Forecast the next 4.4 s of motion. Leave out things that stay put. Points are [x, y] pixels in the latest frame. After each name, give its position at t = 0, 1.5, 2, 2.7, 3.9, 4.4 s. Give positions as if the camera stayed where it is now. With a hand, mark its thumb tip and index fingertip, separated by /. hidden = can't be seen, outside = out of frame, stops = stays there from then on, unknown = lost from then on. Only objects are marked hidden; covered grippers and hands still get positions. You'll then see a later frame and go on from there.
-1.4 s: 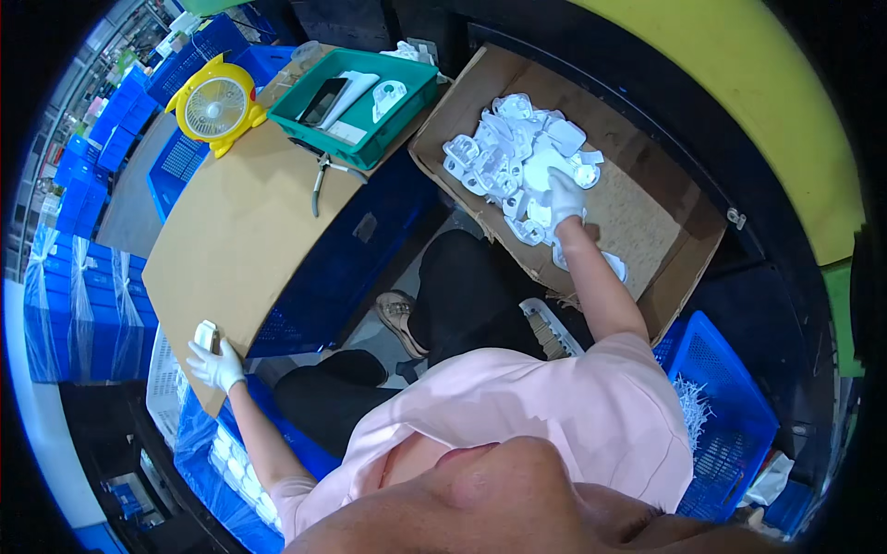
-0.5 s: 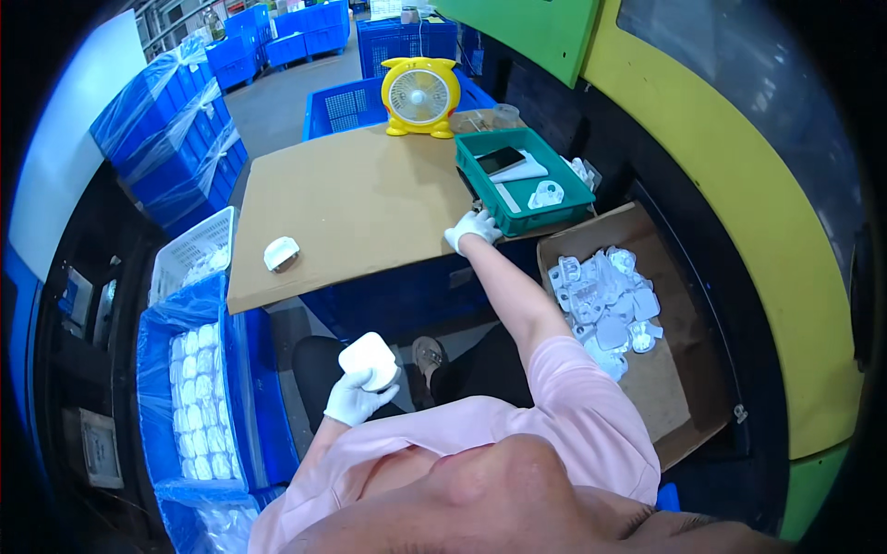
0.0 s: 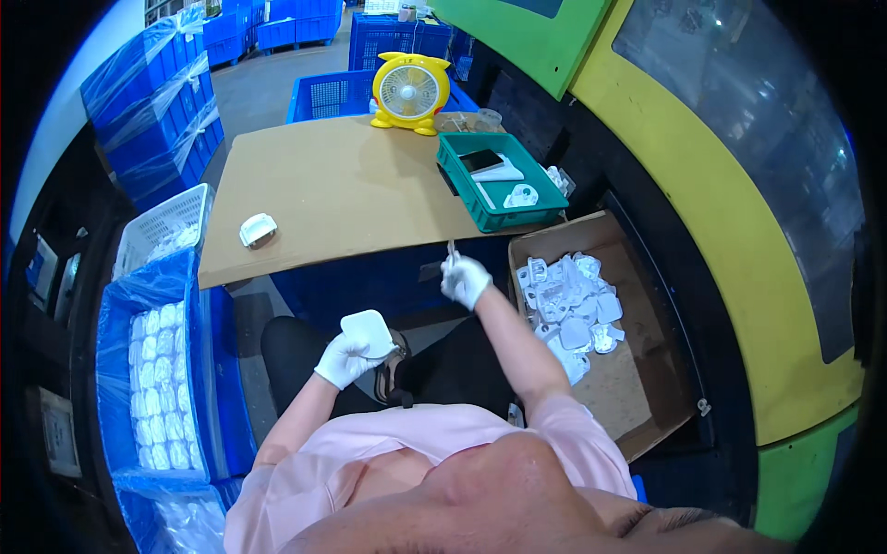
cutting pliers: [452, 259] [432, 333] [418, 343] [412, 353] [406, 373] [407, 377]
white molded plastic part: [367, 334] [367, 324] [371, 332] [370, 331] [380, 337] [388, 341]
left hand: [361, 349]/[372, 323] [340, 314]/[386, 302] [330, 307]/[391, 310] [334, 307]/[385, 308] [374, 338]/[393, 314] [386, 354]/[401, 323]
right hand: [447, 271]/[446, 255] [427, 356]/[427, 330] [426, 360]/[418, 333] [424, 369]/[413, 339] [425, 384]/[411, 363] [427, 384]/[411, 368]

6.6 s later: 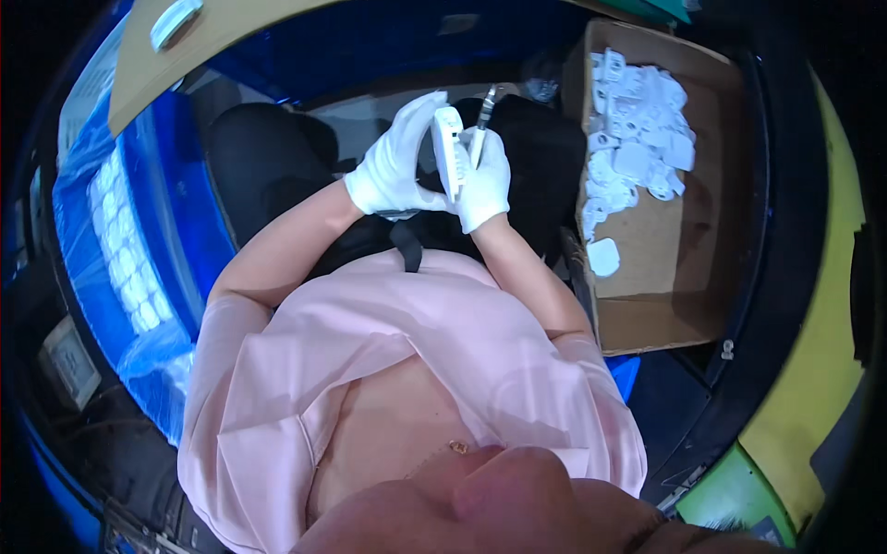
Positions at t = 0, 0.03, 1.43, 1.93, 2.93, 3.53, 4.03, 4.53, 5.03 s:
cutting pliers: [482, 122] [471, 123] [424, 185] [420, 191] [610, 149] [540, 146] [424, 153] [423, 189] [421, 192]
white molded plastic part: [448, 150] [443, 151] [410, 129] [415, 142] outside hidden hidden hidden hidden
white molded plastic part: hidden hidden hidden hidden hidden [611, 175] [385, 134] [378, 132] [388, 141]
left hand: [452, 197]/[445, 99] [448, 195]/[441, 100] [382, 161]/[431, 107] [403, 167]/[431, 128] [336, 17]/[342, 19] [397, 119]/[401, 134] [364, 104]/[421, 92] [387, 142]/[423, 85] [398, 153]/[434, 99]
right hand: [451, 147]/[465, 137] [444, 149]/[459, 138] [430, 208]/[432, 176] [437, 207]/[432, 198] [600, 144]/[601, 143] [604, 179]/[610, 177] [404, 177]/[407, 145] [430, 213]/[428, 173] [429, 215]/[426, 179]

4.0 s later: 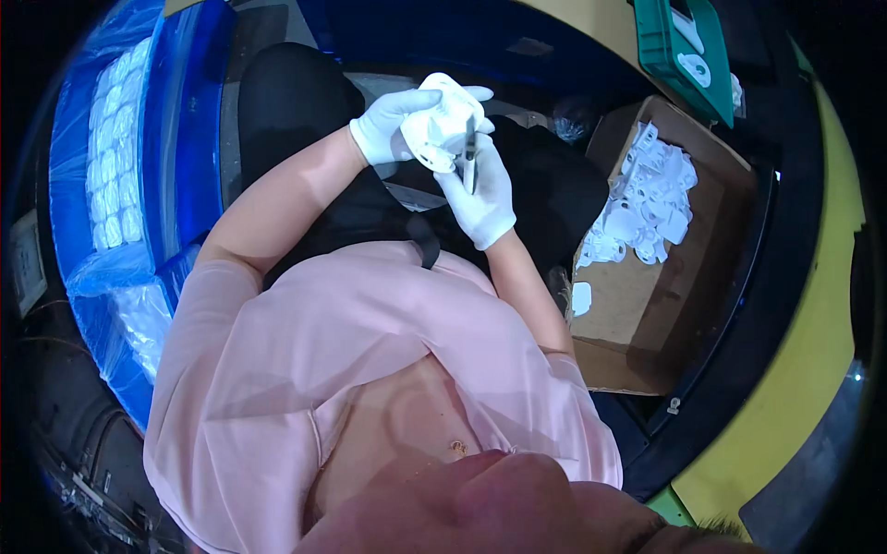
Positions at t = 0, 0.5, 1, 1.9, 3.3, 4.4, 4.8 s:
cutting pliers: [470, 155] [453, 187] [449, 189] [437, 194] [632, 193] [462, 167] [447, 165]
white molded plastic part: [442, 123] [441, 120] [446, 131] [440, 148] hidden hidden hidden
left hand: [441, 88]/[487, 98] [454, 133]/[495, 92] [457, 147]/[499, 109] [457, 165]/[487, 135] [416, 115]/[410, 91] [451, 96]/[489, 81] [453, 117]/[494, 99]
right hand: [442, 170]/[456, 141] [453, 212]/[462, 174] [450, 214]/[457, 179] [451, 208]/[450, 201] [615, 190]/[632, 182] [457, 192]/[468, 156] [445, 189]/[453, 158]

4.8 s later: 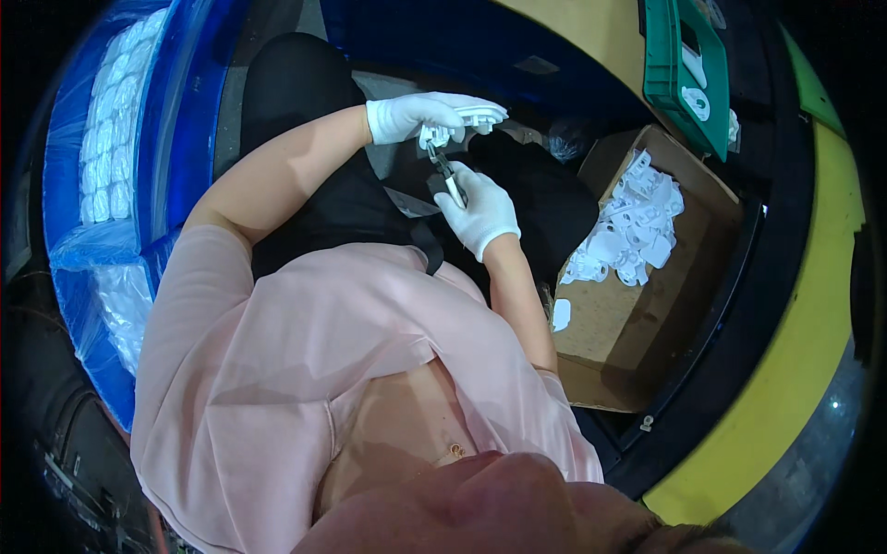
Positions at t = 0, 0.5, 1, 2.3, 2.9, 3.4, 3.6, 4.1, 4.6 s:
cutting pliers: [446, 175] [437, 174] [440, 178] [605, 184] [619, 205] [571, 188] [529, 164] [485, 175] [460, 182]
white molded plastic part: hidden hidden hidden hidden hidden [522, 159] [478, 140] [472, 114] [471, 126]
left hand: [461, 128]/[500, 114] [464, 138]/[493, 121] [467, 125]/[491, 114] outside [409, 154]/[409, 136] [455, 195]/[497, 119] [462, 178]/[494, 98] [451, 123]/[501, 102] [457, 133]/[501, 117]
right hand: [442, 198]/[452, 168] [442, 197]/[447, 188] [444, 191]/[446, 182] [594, 191]/[608, 172] [610, 207]/[617, 204] [546, 180]/[558, 179] [497, 163]/[504, 161] [464, 194]/[487, 157] [458, 208]/[472, 174]

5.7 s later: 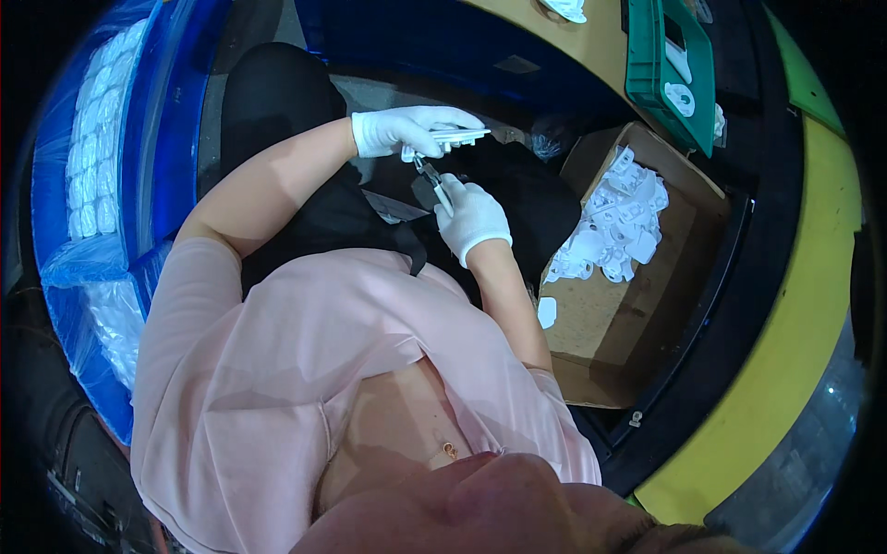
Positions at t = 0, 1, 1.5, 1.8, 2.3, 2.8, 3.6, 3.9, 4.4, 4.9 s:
cutting pliers: [435, 184] [430, 183] [459, 180] [515, 190] [592, 219] [613, 232] [456, 131] [484, 130] [478, 164] [469, 176]
white molded plastic part: [448, 140] [446, 144] [430, 98] outside outside outside outside outside outside hidden
left hand: [431, 154]/[480, 129] [430, 161]/[476, 133] [434, 85]/[451, 77] outside [534, 1]/outside [484, 2]/outside [428, 154]/[437, 72] [434, 169]/[454, 79] [419, 144]/[461, 81] [417, 133]/[462, 81]
right hand: [443, 209]/[446, 181] [442, 202]/[444, 189] [446, 198]/[459, 179] [498, 206]/[507, 196] [577, 207]/[584, 208] [606, 228]/[612, 224] [448, 167]/[426, 126] [511, 136]/[449, 110] [456, 196]/[475, 156] [466, 202]/[476, 159]

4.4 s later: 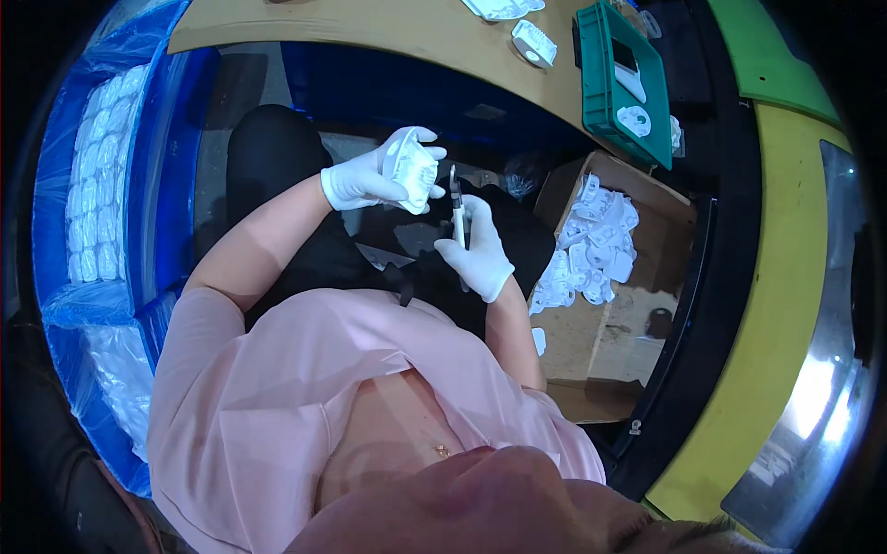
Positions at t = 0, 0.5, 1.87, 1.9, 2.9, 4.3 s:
cutting pliers: [457, 211] [450, 222] [438, 214] [430, 212] [449, 216] [418, 235]
white molded plastic part: [412, 173] [411, 171] [393, 217] [392, 218] [414, 173] [419, 191]
left hand: [405, 197]/[436, 136] [402, 187]/[437, 135] [423, 163]/[433, 214] [421, 162]/[432, 214] [417, 186]/[438, 154] [416, 214]/[437, 180]
right hand: [440, 241]/[454, 203] [449, 246]/[455, 206] [435, 236]/[445, 198] [432, 237]/[441, 200] [445, 242]/[457, 208] [438, 254]/[433, 239]

